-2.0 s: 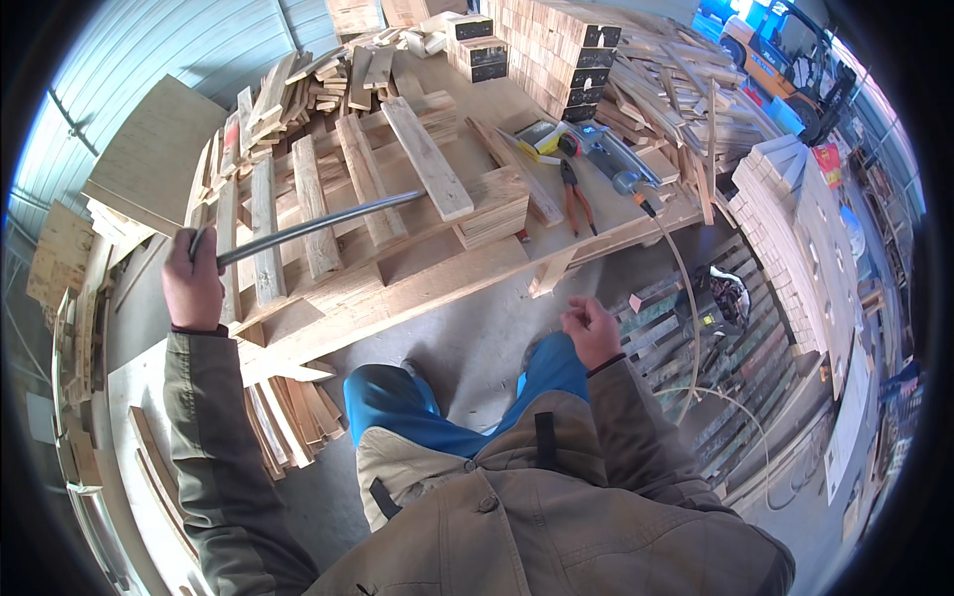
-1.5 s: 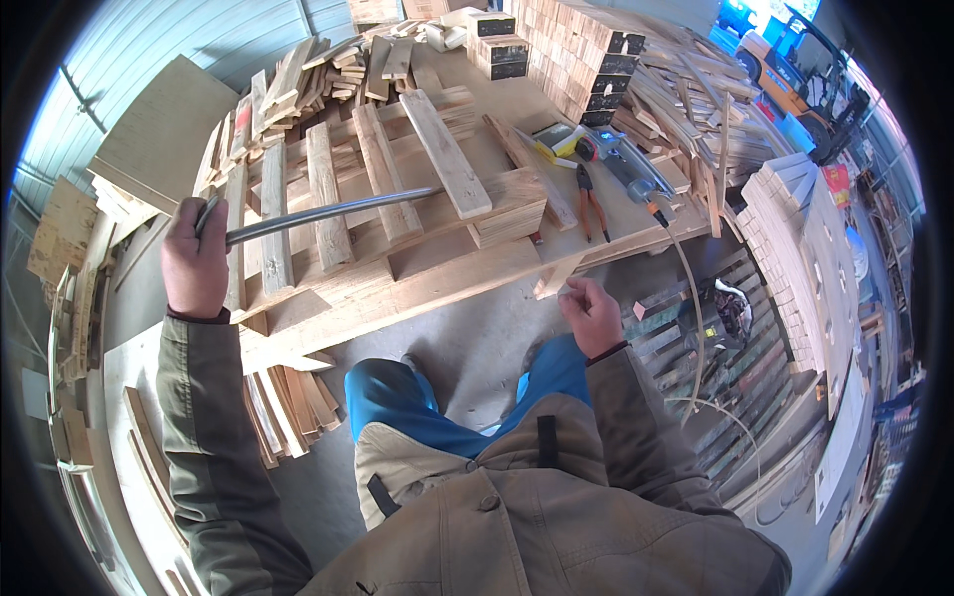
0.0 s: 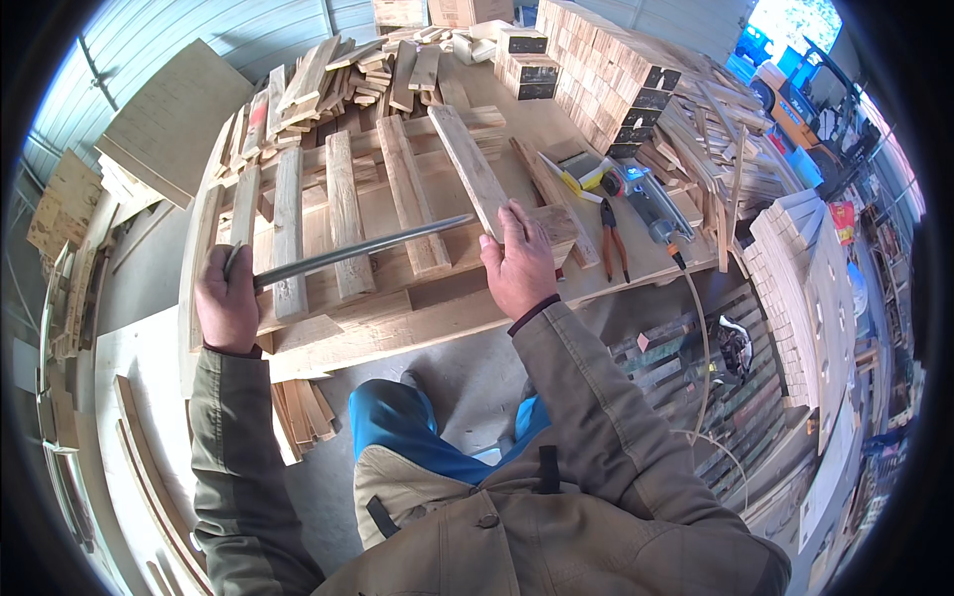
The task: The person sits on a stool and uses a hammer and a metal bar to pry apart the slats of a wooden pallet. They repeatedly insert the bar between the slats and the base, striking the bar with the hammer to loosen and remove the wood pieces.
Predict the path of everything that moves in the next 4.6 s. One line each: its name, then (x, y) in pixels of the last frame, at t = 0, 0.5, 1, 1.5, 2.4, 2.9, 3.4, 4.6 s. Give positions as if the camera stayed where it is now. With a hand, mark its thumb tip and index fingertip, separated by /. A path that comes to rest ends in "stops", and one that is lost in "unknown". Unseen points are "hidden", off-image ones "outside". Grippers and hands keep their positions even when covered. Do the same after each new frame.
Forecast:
metal pry bar: (358, 249) (355, 184) (361, 190) (363, 192) (368, 238) (373, 247) stops
pale wooden slat: (473, 170) (471, 169) (471, 168) (471, 165) (471, 166) (474, 152) (474, 150) (489, 178)
left hand: (244, 248)/(246, 270) (265, 178)/(258, 189) (267, 198)/(272, 218) (270, 199)/(273, 216) (256, 224)/(260, 237) (266, 248)/(271, 262) (271, 247)/(276, 262) (276, 254)/(280, 267)
right hand: (488, 239)/(505, 208) (488, 242)/(507, 210) (486, 242)/(505, 211) (488, 245)/(506, 211) (483, 245)/(505, 209) (481, 246)/(506, 207) (482, 231)/(508, 197) (448, 156)/(465, 126)

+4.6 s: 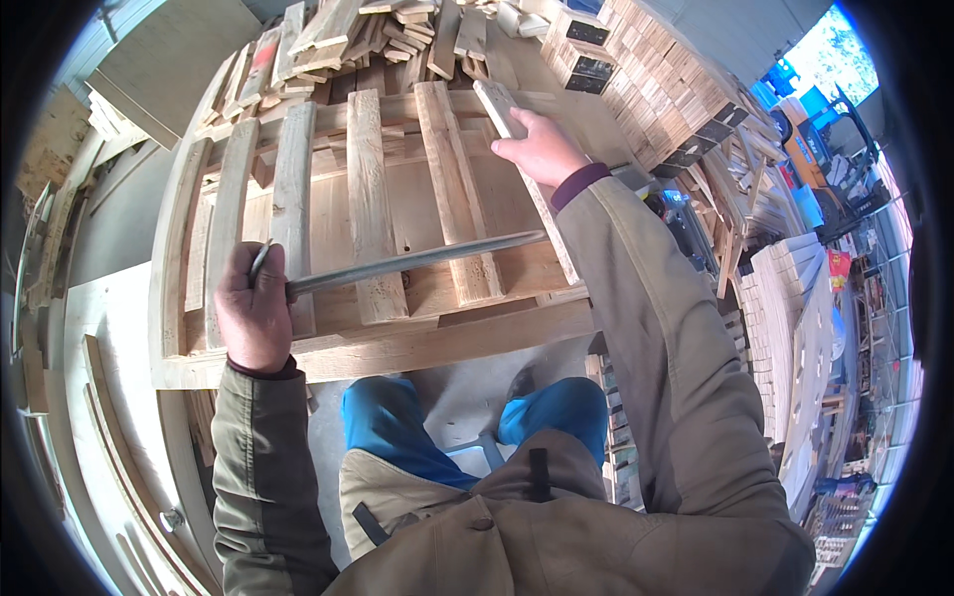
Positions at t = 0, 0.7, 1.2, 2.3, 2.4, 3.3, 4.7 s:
metal pry bar: (405, 261) (427, 245) (423, 245) (421, 237) (422, 236) (281, 269) (303, 278)
pale wooden slat: (532, 176) (665, 216) (626, 214) (609, 216) stops
left hand: (275, 249)/(279, 266) (270, 240)/(275, 258) (263, 242)/(269, 256) (274, 233)/(279, 249) (275, 232)/(280, 248) (131, 286)/(141, 298) (171, 300)/(180, 318)
right hand: (496, 144)/(517, 111) (651, 198)/(665, 160) (613, 206)/(637, 167) (621, 271)/(633, 250) (627, 280)/(640, 260) (627, 361)/(637, 342) (477, 295)/(513, 233)

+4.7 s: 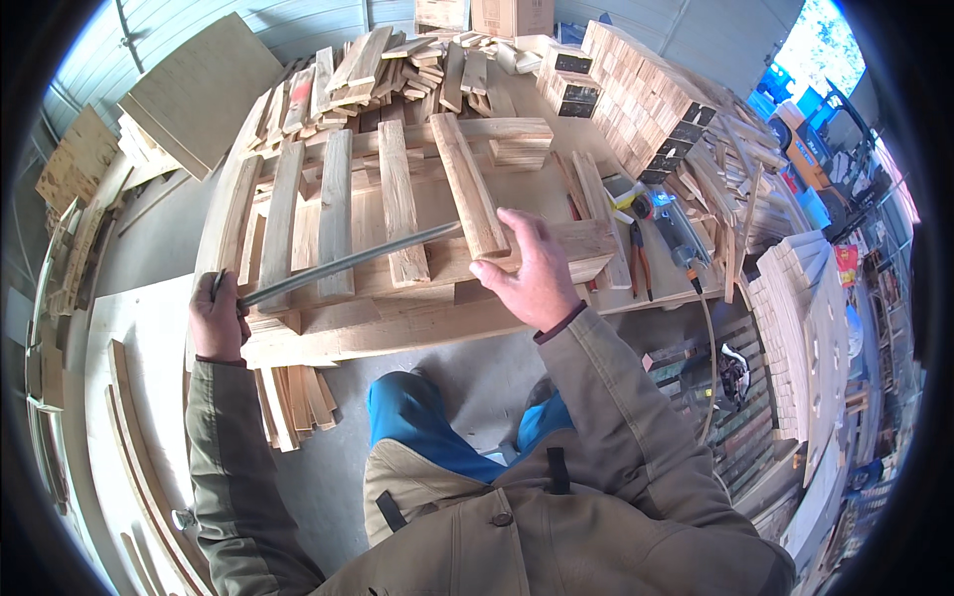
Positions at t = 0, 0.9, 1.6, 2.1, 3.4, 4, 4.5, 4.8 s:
metal pry bar: (343, 262) (340, 173) (345, 167) (346, 166) (304, 290) (336, 325) (387, 344) (405, 355)
tan wooden slat: (467, 182) (463, 186) (462, 185) (462, 184) (483, 166) (643, 204) (621, 215) (616, 217)
left hand: (228, 271)/(234, 288) (246, 160)/(239, 174) (255, 166)/(251, 183) (258, 161)/(253, 177) (213, 376)/(225, 392) (247, 409)/(259, 426) (279, 410)/(288, 427) (291, 412)/(298, 428)
right hand: (484, 265)/(508, 215) (455, 270)/(480, 222) (457, 269)/(478, 221) (458, 271)/(478, 223) (501, 223)/(513, 203) (662, 261)/(659, 246) (615, 268)/(629, 249) (602, 275)/(615, 254)

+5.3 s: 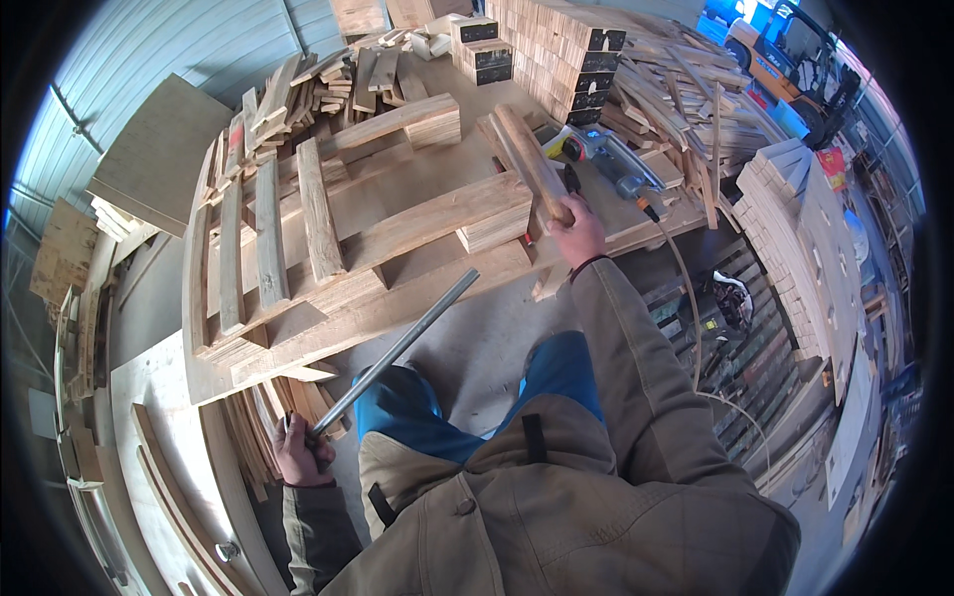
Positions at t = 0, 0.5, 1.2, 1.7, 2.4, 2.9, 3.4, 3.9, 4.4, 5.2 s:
metal pry bar: (391, 353) (460, 324) (505, 244) (385, 327) (386, 259) (342, 237) (363, 233) (356, 221) (360, 226) (229, 281)
tan wooden slat: (532, 164) (513, 146) stops
left hand: (290, 413)/(299, 428) (352, 392)/(363, 405) (445, 392)/(455, 389) (432, 372)/(435, 358) (391, 274)/(404, 273) (296, 278)/(270, 255) (295, 282)/(275, 258) (290, 283)/(273, 257) (293, 279)/(277, 257) (215, 331)/(193, 334)
right hand: (552, 220)/(564, 196) (516, 341)/(520, 316) (480, 367)/(478, 356) (467, 414)/(466, 397) (486, 283)/(487, 265) (400, 207)/(425, 208) (437, 186)/(456, 191) (418, 179)/(440, 181) (446, 167)/(469, 174) (278, 221)/(296, 218)

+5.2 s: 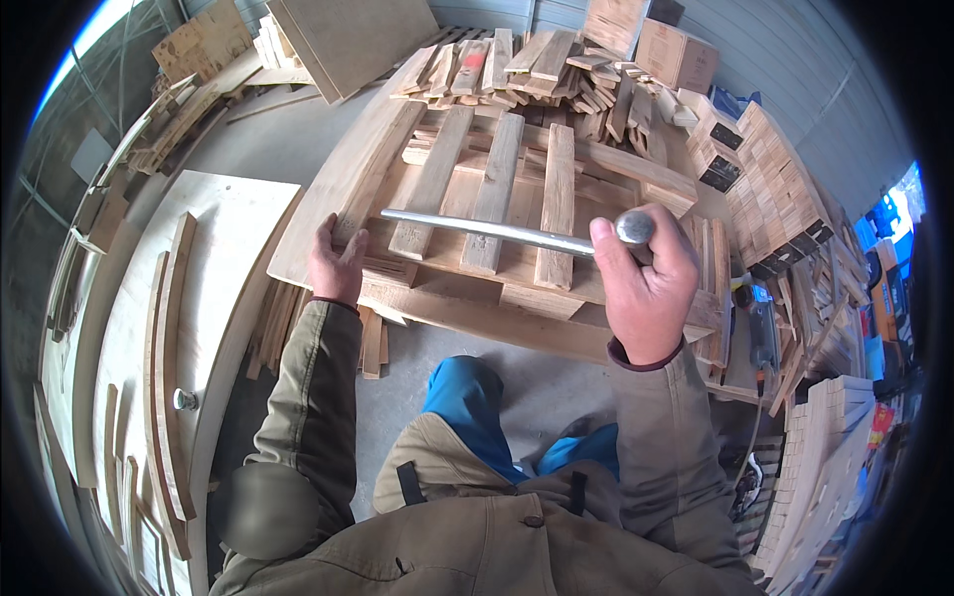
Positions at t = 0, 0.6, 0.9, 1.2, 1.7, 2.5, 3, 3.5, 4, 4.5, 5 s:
metal pry bar: (492, 229) (477, 224) (475, 223) (474, 227) (478, 233) (482, 135) (485, 135) (486, 130) (493, 149) (495, 163) (514, 216)
left hand: (363, 231)/(330, 213) (361, 237)/(333, 220) (362, 237)/(333, 219) (359, 233)/(329, 214) (355, 231)/(327, 214) (366, 220)/(337, 206) (363, 221)/(337, 207) (363, 220)/(337, 207) (350, 215)/(331, 212) (358, 216)/(336, 212) (365, 215)/(338, 206)
right hand: (600, 226)/(624, 242) (573, 214)/(594, 230) (568, 216)/(589, 231) (572, 226)/(587, 239) (575, 243)/(593, 257) (547, 126)/(564, 136) (555, 133)/(570, 140) (558, 126)/(572, 136) (571, 160)/(577, 170) (581, 182)/(591, 191) (615, 273)/(620, 266)

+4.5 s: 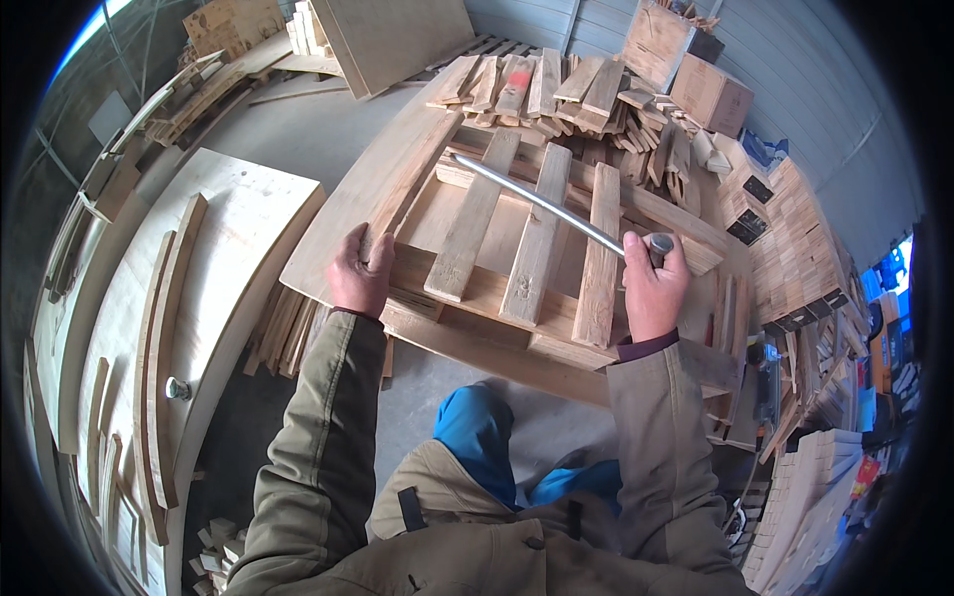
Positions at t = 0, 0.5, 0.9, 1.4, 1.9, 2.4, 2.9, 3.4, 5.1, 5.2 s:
metal pry bar: (544, 203) (560, 266) (656, 350) (682, 397) (670, 392) (664, 383) (658, 327) (619, 222) (601, 194) (602, 193)
brown wooden slat: (411, 176) (409, 182) (381, 188) (343, 207) (353, 210) (355, 222) stops
left hand: (388, 237)/(363, 227) (395, 237)/(366, 221) (345, 222)/(347, 220) (319, 242)/(306, 239) (332, 260)/(314, 247) (332, 257)/(312, 240) (475, 271)/(449, 224) (468, 267)/(451, 230) stops
right hand: (630, 236)/(638, 247) (652, 337)/(658, 331) (704, 450)/(711, 447) (705, 488)/(713, 485) (700, 485)/(707, 480) (699, 480)/(706, 477) (718, 420)/(724, 415) (698, 280)/(701, 275) (668, 211)/(673, 215) (668, 209)/(673, 213)

